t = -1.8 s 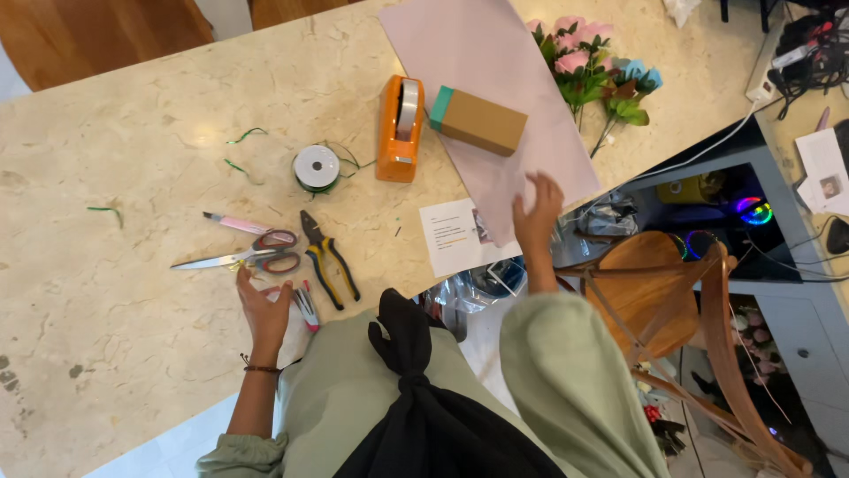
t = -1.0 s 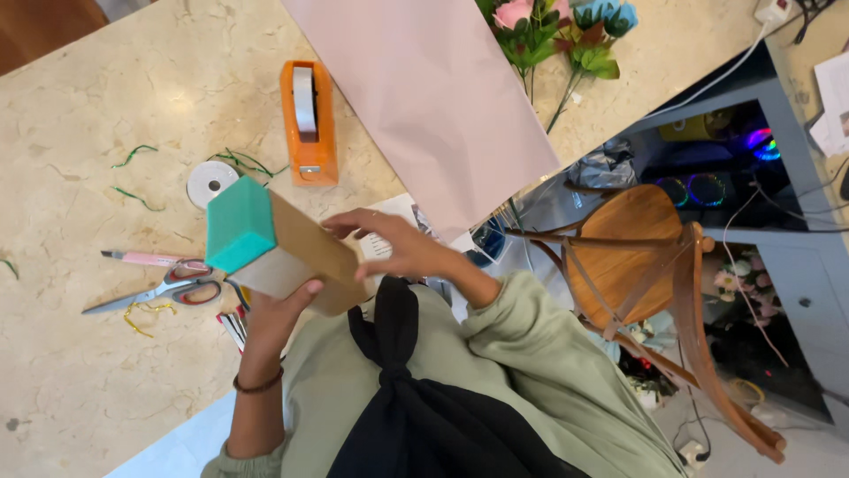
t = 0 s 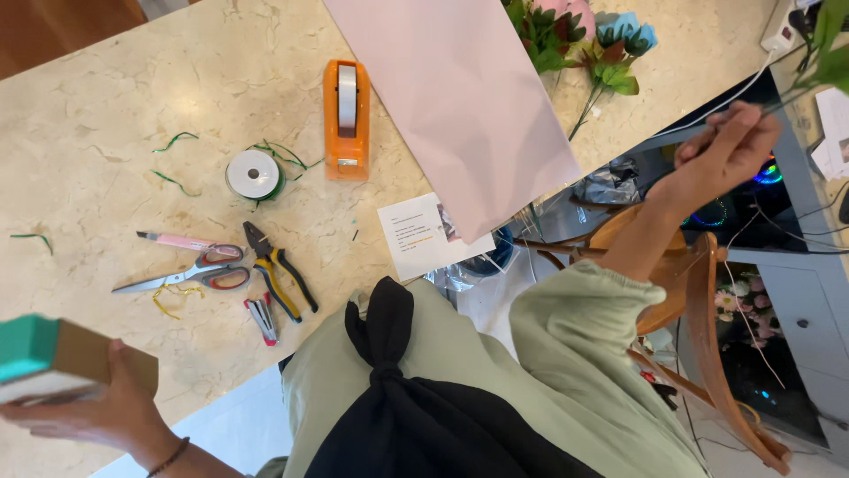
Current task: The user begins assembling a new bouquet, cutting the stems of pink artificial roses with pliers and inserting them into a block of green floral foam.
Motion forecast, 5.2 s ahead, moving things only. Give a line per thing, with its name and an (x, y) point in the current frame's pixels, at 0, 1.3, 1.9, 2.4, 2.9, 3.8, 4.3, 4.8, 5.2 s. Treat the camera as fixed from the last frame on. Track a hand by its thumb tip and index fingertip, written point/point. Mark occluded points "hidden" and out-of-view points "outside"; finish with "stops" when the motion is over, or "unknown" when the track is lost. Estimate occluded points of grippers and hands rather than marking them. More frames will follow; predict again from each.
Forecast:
pink artificial rose sprig: (816, 64) (200, 181) (72, 382) outside (126, 243) outside outside (10, 281) (48, 283)
pink daisy sprig with gray-green leaves: hidden hidden hidden (599, 61) (378, 173) (205, 159) stops
right hand: (748, 123)/(723, 126) (412, 214)/(409, 203) (558, 81)/(556, 87) (556, 96)/(555, 86) (354, 221)/(370, 203) (186, 305)/(185, 301) (175, 308)/(172, 303) (41, 358)/(53, 364) (59, 361)/(66, 355)

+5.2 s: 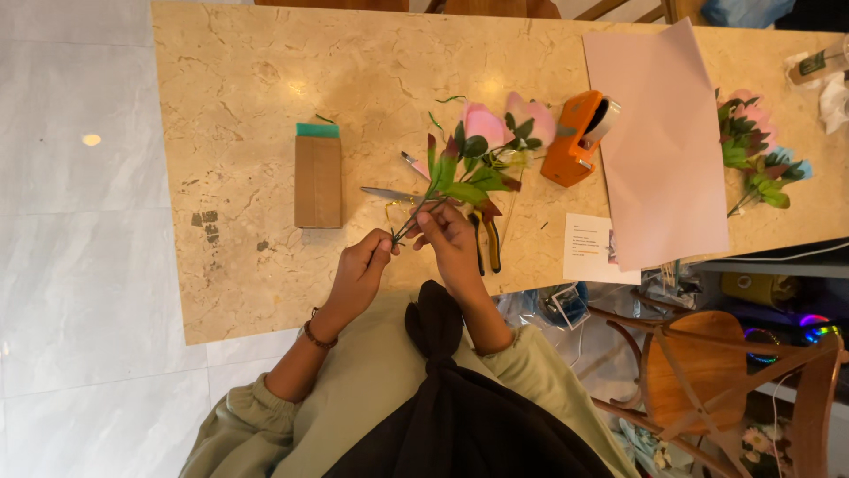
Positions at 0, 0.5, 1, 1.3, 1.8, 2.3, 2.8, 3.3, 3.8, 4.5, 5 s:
pink artificial rose sprig: (475, 162) (422, 163) (415, 151) (402, 179) (363, 204) (284, 192) (264, 181) (341, 231) (394, 297) (414, 295) (493, 226)
yellow and black pliers: (488, 239) (488, 239) (488, 239) (488, 239) (488, 239) (488, 239) (484, 217) (491, 223) (421, 242) (442, 241) (449, 254)
left hand: (388, 247)/(399, 260) (373, 251)/(385, 263) (379, 233)/(379, 239) (377, 233)/(376, 240) (361, 230)/(366, 233) (343, 211)/(341, 210) (325, 189)/(328, 190) (350, 191)/(351, 190) (386, 217)/(391, 213) (430, 225)/(434, 224) (433, 224)/(437, 212)
right hand: (423, 221)/(414, 221) (398, 225)/(388, 228) (414, 222)/(418, 200) (402, 238)/(406, 214) (391, 253)/(382, 249) (429, 265)/(453, 242) (466, 250)/(483, 248) (468, 266)/(478, 258) (423, 315)/(409, 265) (431, 271)/(429, 280) (450, 259)/(430, 275)

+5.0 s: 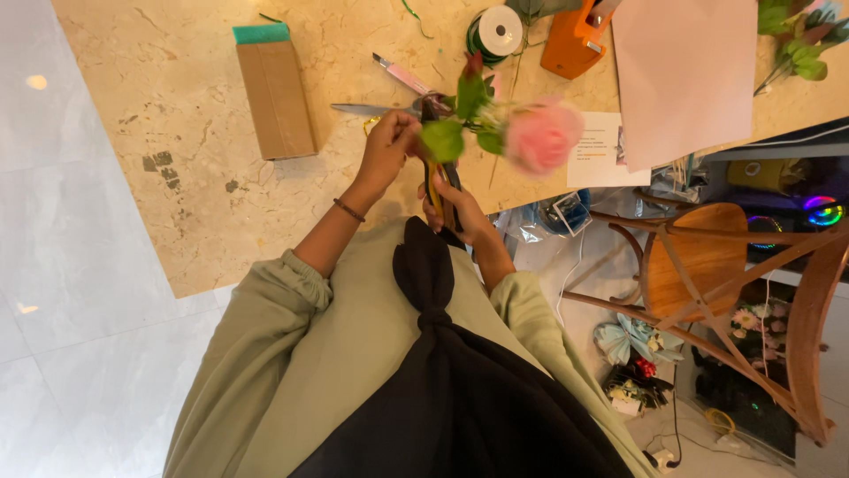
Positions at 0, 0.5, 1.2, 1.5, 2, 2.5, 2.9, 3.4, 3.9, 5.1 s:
pink artificial rose sprig: (488, 135) (441, 36) (484, 87) (488, 99) (514, 119) stops
cut pink rosebud stem: hidden (476, 129) (476, 129) (476, 129) (476, 129) (476, 129) (476, 129) (476, 129) (476, 129) (501, 129)
dark green stem stub: hidden hidden hidden hidden (415, 98) (308, 174) (374, 168) (498, 170) (535, 214) hidden
yellow and black pliers: (440, 173) (435, 163) (434, 156) (443, 162) (444, 163) (558, 169) (549, 153) stops
left hand: (419, 140)/(422, 125) (383, 112)/(379, 109) (418, 146)/(418, 139) (437, 148)/(434, 140) (416, 110)/(413, 114) (308, 174)/(308, 160) (373, 168)/(364, 157) (394, 181)/(387, 163) (463, 147)/(474, 118) (481, 136)/(490, 136)
right hand: (442, 179)/(422, 199) (434, 220)/(444, 196) (429, 212)/(426, 191) (439, 188)/(428, 202) (448, 185)/(429, 213) (530, 196)/(542, 196) (495, 185)/(506, 161) (492, 186)/(481, 188) (527, 224)/(520, 218) (559, 145)/(559, 121)

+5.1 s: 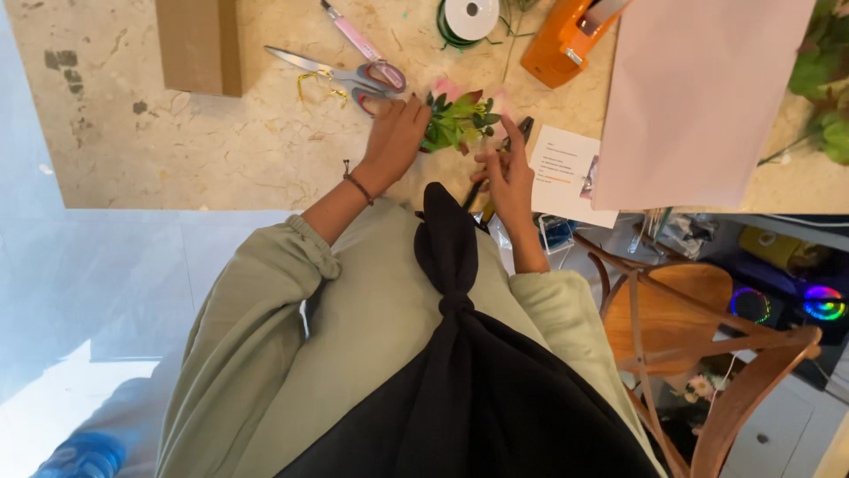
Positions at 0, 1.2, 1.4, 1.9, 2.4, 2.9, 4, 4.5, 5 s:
green ribbon spool: (468, 17) (468, 17) (468, 17) (468, 17) (468, 17) (468, 17) (468, 17) outside outside
gold ribbon scrap: (318, 86) (305, 98) (303, 100) (286, 75) (207, 28) (275, 28) (613, 270) hidden hidden
green ribbon scrap: hidden outside outside outside outside outside (613, 270) hidden hidden
green ribbon scrap: outside outside outside outside outside outside (613, 270) hidden hidden
green ribbon scrap: outside outside outside outside outside outside (613, 270) hidden hidden
left hand: (420, 119)/(429, 121) (336, 142)/(336, 94) (329, 129)/(335, 121) (290, 94)/(296, 98) (207, 43)/(216, 47) (281, 46)/(286, 43) (507, 164)/(510, 153) outside outside
right hand: (495, 153)/(507, 125) outside outside outside outside outside (631, 281)/(626, 274) (624, 149)/(617, 140) outside

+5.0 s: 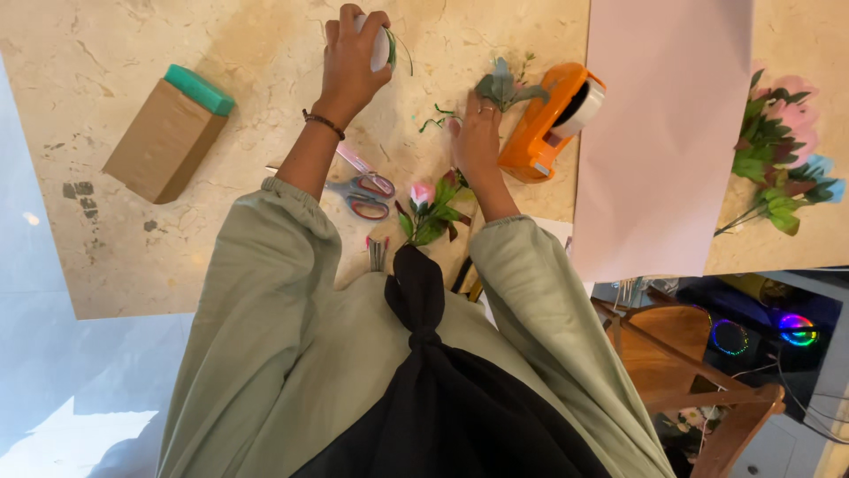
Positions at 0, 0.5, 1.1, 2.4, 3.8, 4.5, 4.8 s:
cut pink rosebud stem: (423, 215) (423, 215) (423, 215) (424, 237) (433, 232) (435, 171) (445, 163)
green ribbon spool: (377, 45) (358, 65) hidden hidden (363, 64) stops
large bunch of pink roses: (773, 130) (773, 130) (773, 130) (773, 130) (795, 127) outside (802, 195)
green ribbon scrap: (435, 119) (412, 117) (602, 331) hidden hidden hidden hidden
left hand: (395, 70)/(396, 26) (384, 83)/(358, 42) (343, 258)/(344, 249) (413, 255)/(415, 254) (431, 278)/(426, 263) (448, 215)/(468, 194) (477, 234)/(478, 214)
right hand: (446, 119)/(471, 84) (423, 124)/(411, 126) (601, 340)/(606, 336) (674, 246)/(666, 242) (766, 182)/(754, 182) outside/(847, 279) (717, 276)/(737, 267)

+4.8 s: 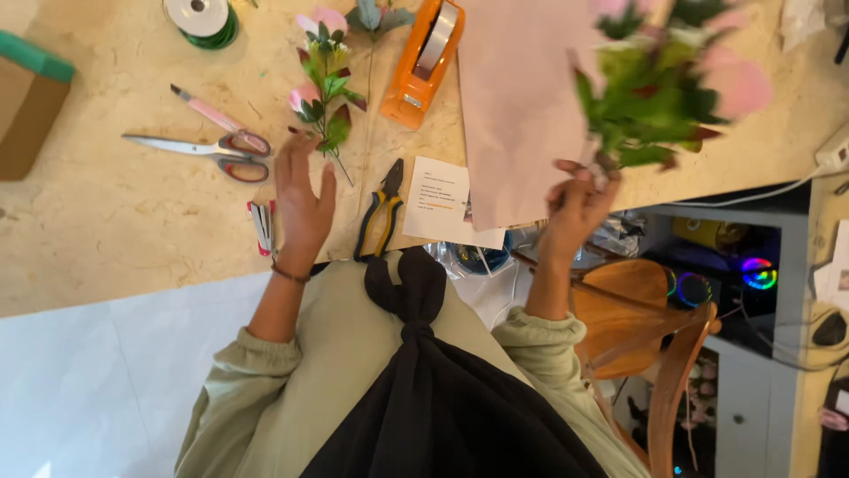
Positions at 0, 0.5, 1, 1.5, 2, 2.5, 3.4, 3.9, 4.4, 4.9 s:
large bunch of pink roses: (659, 86) (755, 78) (669, 85) stops
second pink artificial rose sprig: (619, 10) (619, 10) (625, 19) outside (290, 52) (230, 54) (264, 67) (215, 73) (238, 114) (234, 95)
left hand: (334, 171)/(328, 147) (310, 209)/(315, 191) (278, 234)/(279, 218) (319, 191)/(325, 174) (282, 187)/(278, 169) (177, 178)/(196, 184) (163, 192)/(187, 210) (148, 193)/(179, 203) (217, 216)/(232, 208) (169, 166)/(187, 179)
right hand: (587, 178)/(606, 166) (716, 114)/(726, 102) (603, 99)/(626, 84) (642, 55)/(630, 48) (293, 150)/(278, 148) (193, 143)/(199, 132) (244, 165)/(246, 175) (144, 164)/(134, 154) (218, 181)/(224, 170) (346, 217)/(371, 222)

